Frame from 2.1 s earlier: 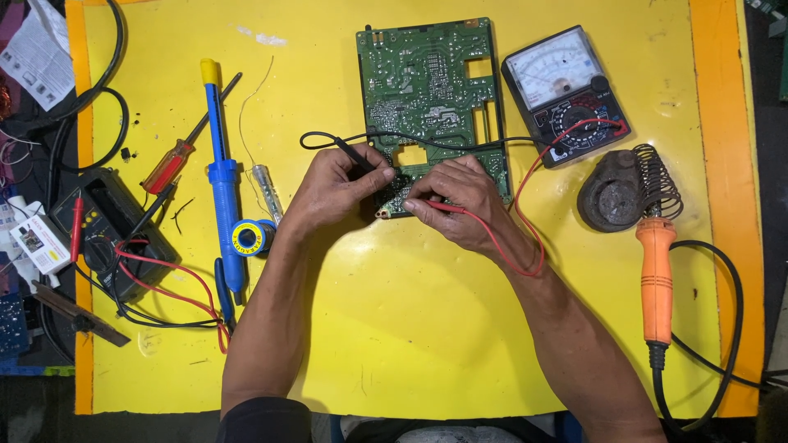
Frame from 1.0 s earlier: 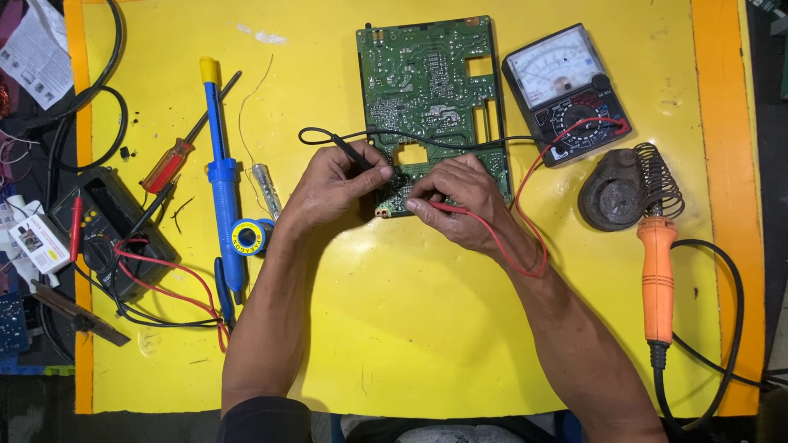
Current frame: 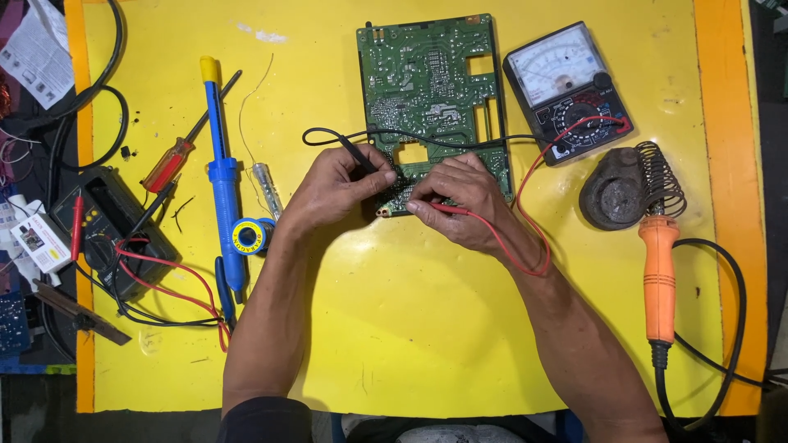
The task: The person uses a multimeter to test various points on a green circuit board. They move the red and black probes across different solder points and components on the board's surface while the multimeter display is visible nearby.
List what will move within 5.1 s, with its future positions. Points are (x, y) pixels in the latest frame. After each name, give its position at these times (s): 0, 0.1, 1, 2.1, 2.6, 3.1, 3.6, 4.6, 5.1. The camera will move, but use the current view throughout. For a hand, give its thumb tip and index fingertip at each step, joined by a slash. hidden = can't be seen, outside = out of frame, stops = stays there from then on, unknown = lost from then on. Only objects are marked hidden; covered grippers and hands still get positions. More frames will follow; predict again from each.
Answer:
left hand: (397, 184)/(395, 184) (396, 179)/(394, 177) (397, 181)/(396, 183) (387, 175)/(386, 176) (384, 165)/(384, 166) (389, 179)/(388, 181) (393, 185)/(392, 186) (391, 183)/(389, 177) (389, 170)/(383, 172)

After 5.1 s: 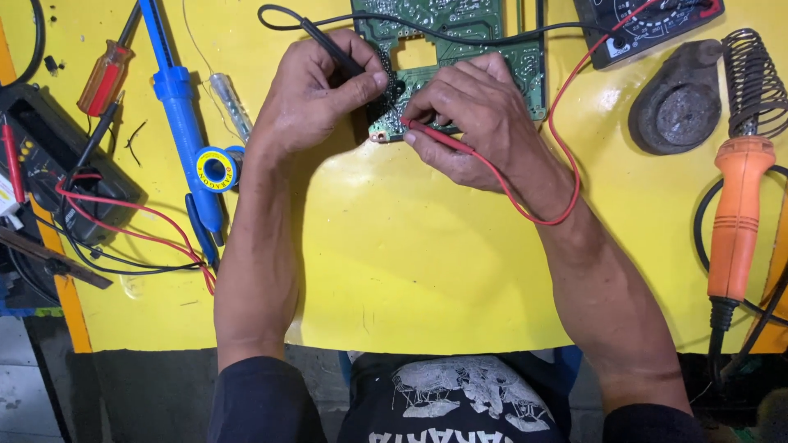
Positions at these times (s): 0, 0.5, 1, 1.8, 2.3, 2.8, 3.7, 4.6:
red multimeter probe: (436, 135) (443, 130) (447, 124) stops

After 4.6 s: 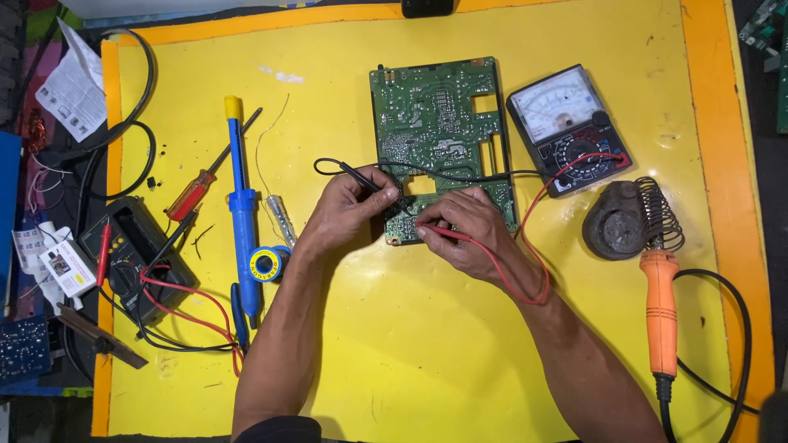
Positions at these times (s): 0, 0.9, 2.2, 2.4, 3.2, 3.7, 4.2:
black multimeter probe: (364, 181) (366, 183) (360, 179) (357, 178) (354, 174) stops
red multimeter probe: (445, 233) (439, 242) (432, 244) (436, 239) (433, 237) (429, 233) (428, 233)
left hand: (403, 195)/(399, 198) (403, 198)/(399, 200) (395, 191)/(394, 191) (393, 192)/(392, 192) (388, 180)/(389, 183) stops
right hand: (417, 229)/(419, 222) (414, 232)/(417, 224) (411, 233)/(411, 224) (416, 226)/(416, 216) (415, 228)/(413, 221) (413, 228)/(409, 218) (410, 227)/(407, 210)

